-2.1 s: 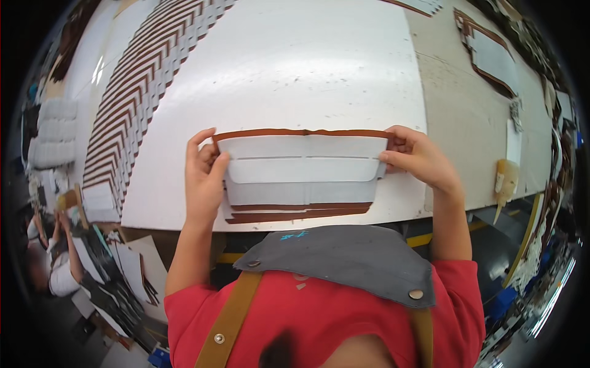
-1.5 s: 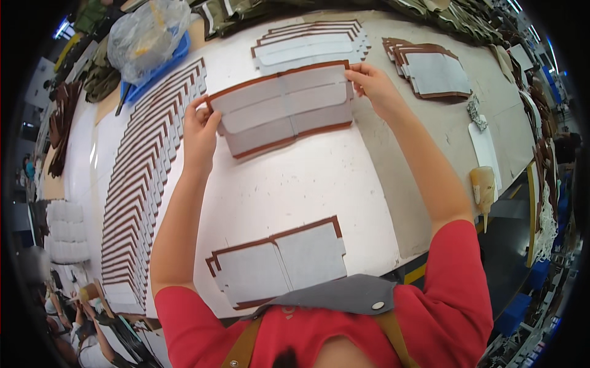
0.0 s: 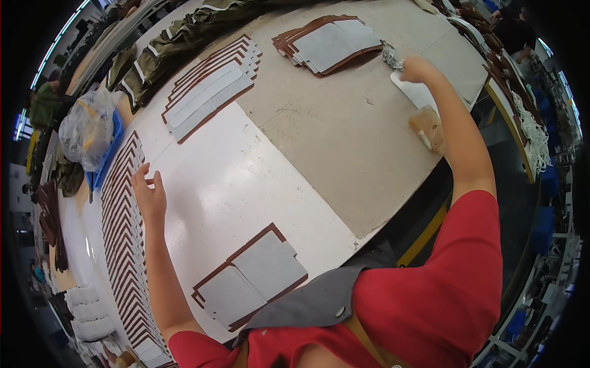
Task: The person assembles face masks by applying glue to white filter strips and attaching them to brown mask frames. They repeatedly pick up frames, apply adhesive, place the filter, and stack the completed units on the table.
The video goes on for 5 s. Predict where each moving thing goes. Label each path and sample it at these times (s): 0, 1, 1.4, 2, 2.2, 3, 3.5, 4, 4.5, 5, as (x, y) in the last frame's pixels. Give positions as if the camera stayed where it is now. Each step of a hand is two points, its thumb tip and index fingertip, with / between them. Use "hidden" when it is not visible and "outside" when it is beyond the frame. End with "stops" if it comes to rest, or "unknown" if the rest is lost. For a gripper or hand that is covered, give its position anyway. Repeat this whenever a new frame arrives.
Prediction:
white slotted strip: hidden (346, 123) (303, 184) (297, 190) (297, 191) (304, 201) (297, 205) stops
white slotted strip: hidden hidden hidden hidden hidden (368, 159) (343, 176) stops
white slotted strip: hidden hidden hidden hidden hidden (374, 174) (348, 187) (414, 148) (371, 153) (357, 175)
left hand: (156, 173)/(148, 164) (351, 161)/(338, 137) (303, 182)/(298, 170) (300, 188)/(296, 174) (298, 190)/(296, 184) (284, 196)/(272, 181) (280, 201)/(266, 183) (339, 197)/(339, 183) (336, 198)/(336, 184) (269, 200)/(268, 188)
right hand: (401, 79)/(407, 72) (367, 123)/(361, 113) (316, 194)/(317, 179) (313, 204)/(312, 185) (314, 198)/(312, 185) (360, 148)/(365, 144) (336, 164)/(341, 163) (391, 118)/(389, 105) (351, 142)/(355, 127) (411, 121)/(422, 115)

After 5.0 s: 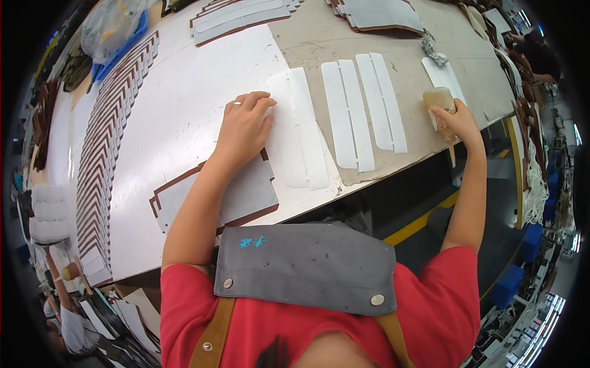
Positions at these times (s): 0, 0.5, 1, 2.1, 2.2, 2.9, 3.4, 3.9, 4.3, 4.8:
glue squeeze bottle: (442, 113) (340, 34) (323, 34) (360, 83) (353, 54) (336, 59) (350, 136) (365, 69) (331, 36) (349, 47)
right hand: (433, 105)/(444, 108) (346, 27)/(345, 29) (328, 28)/(335, 28) (388, 78)/(360, 75) (369, 47)/(357, 47) (343, 50)/(343, 52) (347, 159)/(357, 105) (376, 79)/(373, 57) (332, 34)/(343, 26) (353, 41)/(353, 42)

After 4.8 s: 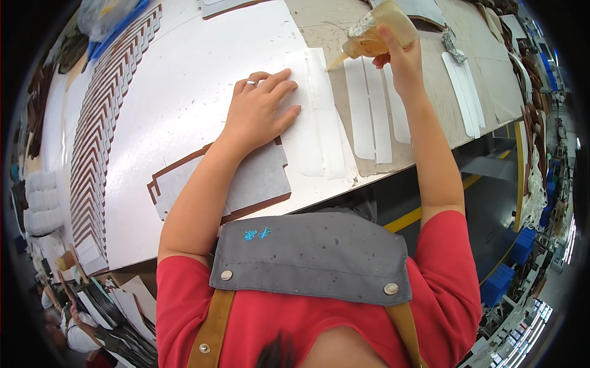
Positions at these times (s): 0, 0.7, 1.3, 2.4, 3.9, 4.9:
glue squeeze bottle: (379, 32) (388, 117) (409, 26) (415, 108) (431, 132) (422, 34)
left hand: (292, 108)/(291, 87) (289, 107)/(289, 87) (320, 117)/(322, 100) (342, 132)/(347, 118) stops
right hand: (381, 27)/(377, 27) (396, 113)/(390, 99) (417, 20)/(409, 21) (429, 103)/(415, 95) (419, 162)/(434, 103) (419, 33)/(428, 26)

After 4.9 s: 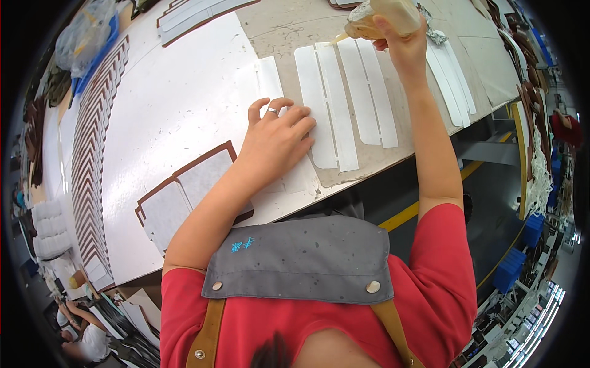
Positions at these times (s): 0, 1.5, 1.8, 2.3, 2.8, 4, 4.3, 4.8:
glue squeeze bottle: (382, 18) (406, 18) (405, 23) (424, 73) (427, 33) (442, 119) (456, 122) (418, 25)
left hand: (305, 140)/(309, 126) (345, 137)/(348, 122) (346, 141)/(351, 126) (346, 137)/(352, 124) stops
right hand: (377, 18)/(389, 8) (405, 8)/(402, 9) (408, 14)/(408, 15) (430, 70)/(421, 63) (430, 26)/(425, 23) (437, 142)/(450, 97) (449, 144)/(469, 103) (409, 18)/(419, 9)

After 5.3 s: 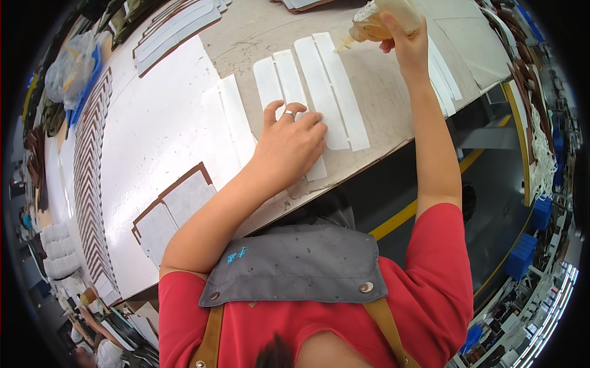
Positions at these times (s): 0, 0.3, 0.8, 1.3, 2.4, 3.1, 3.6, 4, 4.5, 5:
white slotted strip: (333, 91) (333, 91) (333, 90) (284, 42) (174, 217) (175, 215) (174, 215) (170, 216) (164, 217) (174, 215)
glue squeeze bottle: (384, 18) (403, 48) (432, 98) (410, 106) stops
left hand: (316, 142)/(317, 131) (322, 146)/(322, 129) (323, 145)/(321, 137) (259, 66)/(252, 54) (161, 247)/(154, 239) (162, 247)/(154, 230) (161, 245)/(155, 229) (159, 247)/(153, 231) (160, 235)/(155, 225) (181, 229)/(177, 217)
right hand: (385, 15)/(392, 10) (407, 45)/(409, 40) (455, 99)/(440, 87) (402, 87)/(422, 67) (227, 197)/(216, 186) (232, 196)/(218, 185) (230, 199)/(216, 187) (226, 200)/(211, 182) (191, 194)/(185, 189) (193, 206)/(180, 200)

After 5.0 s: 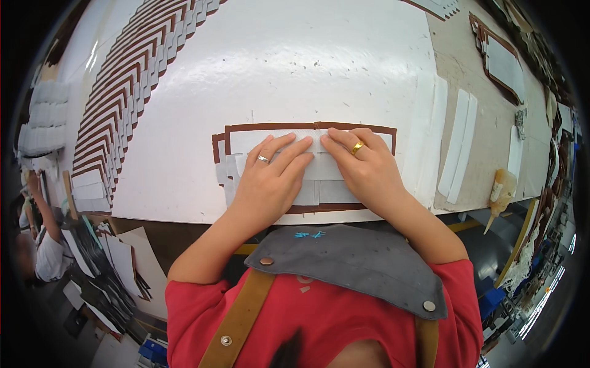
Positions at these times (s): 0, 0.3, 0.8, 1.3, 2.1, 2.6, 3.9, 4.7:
brown-edged grey panel: (313, 167) (313, 167) (313, 166) (314, 159) (321, 92) (311, 94) outside outside
white slotted strip: (313, 155) (312, 154) (313, 155) (316, 151) (324, 80) (312, 81) outside outside
left hand: (295, 171)/(306, 156) (263, 169)/(268, 149) (232, 146)/(218, 120) (229, 139)/(217, 114) (226, 74)/(221, 50) (315, 104)/(306, 63) outside outside
right hand: (341, 158)/(330, 141) (349, 134)/(348, 123) (347, 128)/(350, 127) (386, 141)/(383, 140) (403, 79)/(407, 89) (389, 74)/(397, 82) outside outside/(448, 2)

